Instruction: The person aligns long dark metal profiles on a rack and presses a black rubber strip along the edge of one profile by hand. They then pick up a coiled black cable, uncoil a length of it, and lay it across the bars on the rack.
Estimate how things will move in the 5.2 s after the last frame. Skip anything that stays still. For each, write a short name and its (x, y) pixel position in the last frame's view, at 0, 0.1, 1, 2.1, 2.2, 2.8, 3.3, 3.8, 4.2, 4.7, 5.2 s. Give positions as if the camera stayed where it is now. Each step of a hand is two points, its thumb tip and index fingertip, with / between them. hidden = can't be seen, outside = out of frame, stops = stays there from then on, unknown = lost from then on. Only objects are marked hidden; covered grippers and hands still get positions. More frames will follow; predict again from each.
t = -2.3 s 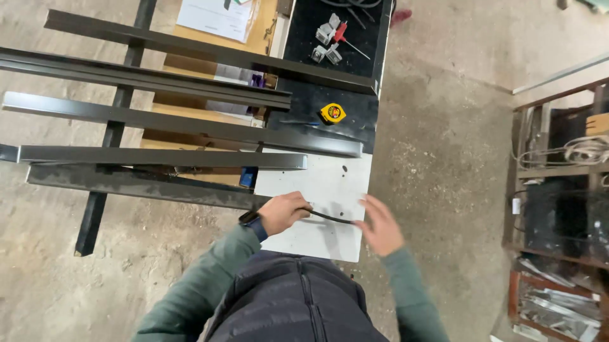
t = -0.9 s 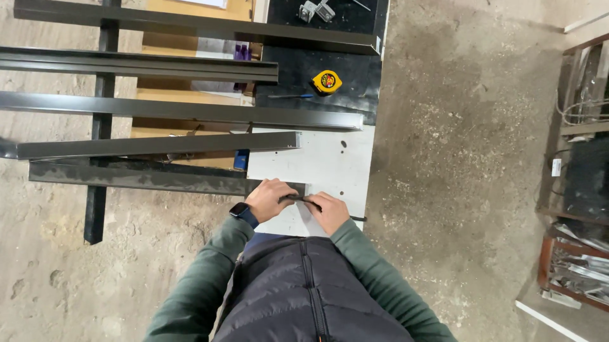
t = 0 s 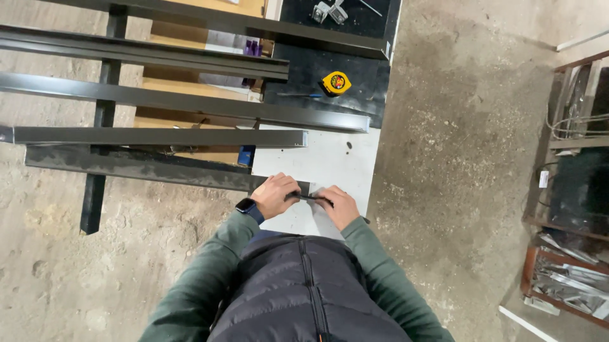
black rubber strip: (322, 199) (322, 201) (318, 198) (314, 204) (312, 200) (323, 206) (321, 204) (317, 200) (317, 199) (318, 205) (345, 214)
right hand: (316, 202)/(316, 193) (314, 201)/(314, 195) (314, 202)/(313, 196) (304, 204)/(306, 198) (302, 202)/(304, 197) (307, 207)/(307, 200) (310, 206)/(310, 200) (311, 206)/(313, 200) (312, 203)/(313, 198) (308, 207)/(308, 201) (302, 205)/(303, 185)

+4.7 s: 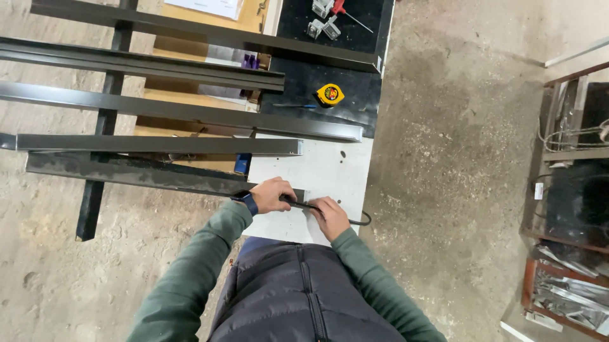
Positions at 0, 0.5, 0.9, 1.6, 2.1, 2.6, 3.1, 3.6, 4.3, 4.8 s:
dark mitred metal profile: (166, 178) (174, 180) (186, 177) (175, 175) (169, 176) (170, 177) (170, 178) (180, 179) (208, 184) (208, 187)
black rubber strip: (317, 210) (343, 219) (310, 205) (308, 201) (314, 201) (296, 199) (291, 200) (280, 200) (276, 197) (255, 199)
left hand: (288, 212)/(293, 202) (288, 209)/(287, 205) (229, 188)/(228, 185) (193, 184)/(197, 184) (302, 206)/(310, 198) (276, 200)/(282, 197) (272, 195)/(271, 196) (191, 184)/(194, 184) (159, 199)/(151, 171) (167, 198)/(160, 173)
right hand: (307, 212)/(307, 206) (300, 211)/(302, 191) (306, 208)/(304, 190) (301, 203)/(302, 185) (306, 205)/(306, 184) (304, 205)/(303, 184) (306, 206)/(304, 186) (305, 203)/(305, 184) (307, 208)/(310, 199) (285, 206)/(283, 200)

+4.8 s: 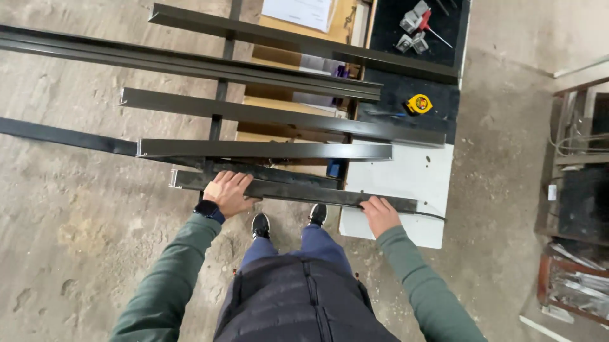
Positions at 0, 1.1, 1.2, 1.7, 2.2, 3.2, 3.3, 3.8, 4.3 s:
dark mitred metal profile: (293, 193) (289, 191) (288, 189) (287, 203) (292, 188) (293, 189) (294, 185) (307, 189) (305, 189)
black rubber strip: (333, 204) (361, 205) (361, 204) (345, 214) (336, 202) (338, 200) (337, 195) (332, 199) (331, 200)
left hand: (258, 203)/(251, 178) (321, 204)/(312, 184) (321, 204)/(312, 184) (319, 206)/(309, 187) (319, 204)/(311, 184) (320, 203)/(310, 184) (321, 203)/(311, 183) stops
right hand: (363, 212)/(361, 206) (397, 213)/(399, 209) (395, 212)/(396, 209) (343, 212)/(342, 205) (400, 214)/(405, 209) (341, 203)/(341, 199) (344, 204)/(342, 200) (400, 212)/(402, 208) (376, 208)/(372, 203)

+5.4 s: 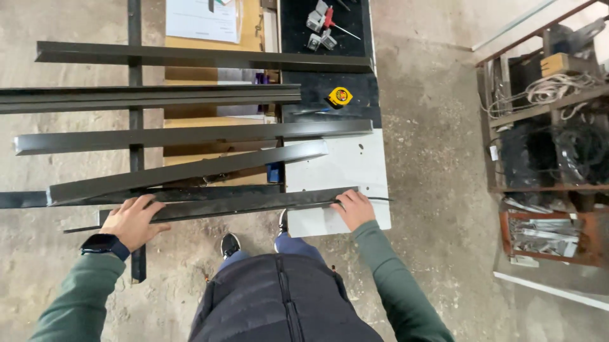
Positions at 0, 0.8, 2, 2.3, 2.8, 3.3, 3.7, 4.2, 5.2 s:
dark mitred metal profile: (231, 205) (236, 206) (235, 210) (237, 203) (228, 193) (213, 202) (227, 199) (244, 187) (254, 198)
black rubber strip: (231, 213) (237, 213) (230, 218) (232, 211) (224, 201) (219, 209) (234, 207) (247, 195) (373, 180)
left hand: (172, 226)/(160, 202) (152, 225)/(147, 217) (175, 224)/(177, 212) (176, 222)/(177, 211) (205, 209)/(201, 191) (210, 211)/(217, 189) (237, 213)/(238, 186) (327, 192)/(310, 169) (343, 195)/(329, 174)
right hand: (333, 206)/(338, 200) (338, 205)/(332, 200) (333, 211)/(336, 207) (335, 206)/(338, 201) (322, 191)/(324, 177) (320, 207)/(313, 190) (366, 101)/(368, 90) (315, 11)/outside (449, 82)/(444, 85)

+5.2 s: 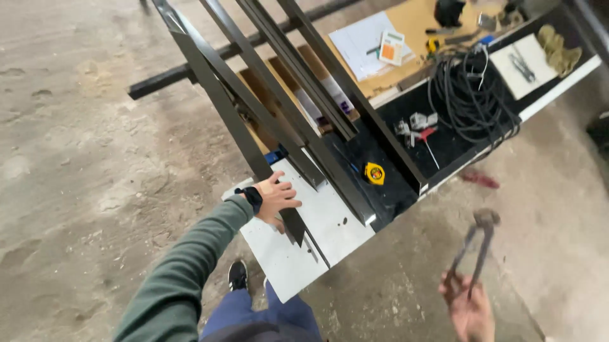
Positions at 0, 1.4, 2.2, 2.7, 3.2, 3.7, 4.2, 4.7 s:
dark mitred metal profile: (240, 138) (274, 211) (276, 221) (275, 219) (273, 213) (276, 211) (275, 210) (272, 207)
black rubber strip: (318, 250) (355, 322) (359, 325) (359, 325) (359, 320) (357, 322) hidden hidden
metal pincers: (476, 249) (348, 298) (358, 305) (359, 305) (360, 301) (353, 301) (369, 305) (349, 294)
left hand: (286, 226)/(298, 201) (317, 306)/(321, 278) (323, 307)/(322, 278) (324, 306)/(324, 279) (324, 304)/(324, 277) (322, 304)/(323, 277) (321, 299)/(320, 273) (319, 300)/(326, 274)
right hand: (469, 276)/(462, 275) (356, 310)/(346, 292) (360, 311)/(349, 296) (360, 311)/(351, 297) (360, 310)/(356, 299) (357, 307)/(355, 299) (367, 309)/(367, 305) (340, 299)/(338, 294)

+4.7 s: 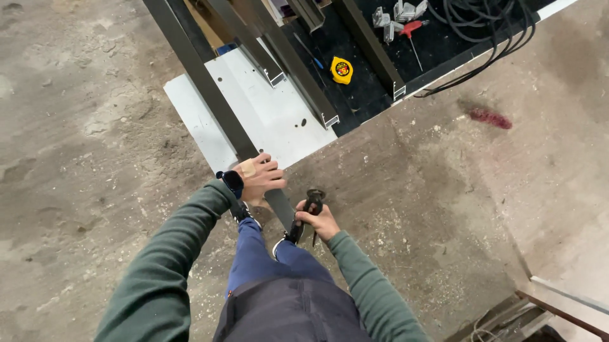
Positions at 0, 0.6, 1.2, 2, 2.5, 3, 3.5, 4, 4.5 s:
dark mitred metal profile: (219, 110) (215, 113) (208, 134) (205, 129) (224, 103) (229, 98) stops
black rubber strip: hidden hidden outside (217, 134) (315, 220) (325, 216) stops
metal pincers: (310, 211) (310, 215) (302, 226) (318, 267) (303, 261) (303, 230) stops
left hand: (270, 211)/(278, 185) (269, 214)/(276, 193) (228, 125)/(190, 108) (230, 149)/(264, 121) (222, 130)/(252, 125) (258, 163)/(292, 146) (267, 162)/(296, 165) stops
right hand: (299, 214)/(299, 211) (297, 219)/(300, 212) (284, 235)/(290, 226) (309, 262)/(306, 261) (297, 263)/(294, 266) (297, 236)/(304, 231) (301, 231)/(310, 224) (302, 230)/(312, 224) (302, 222)/(304, 229)

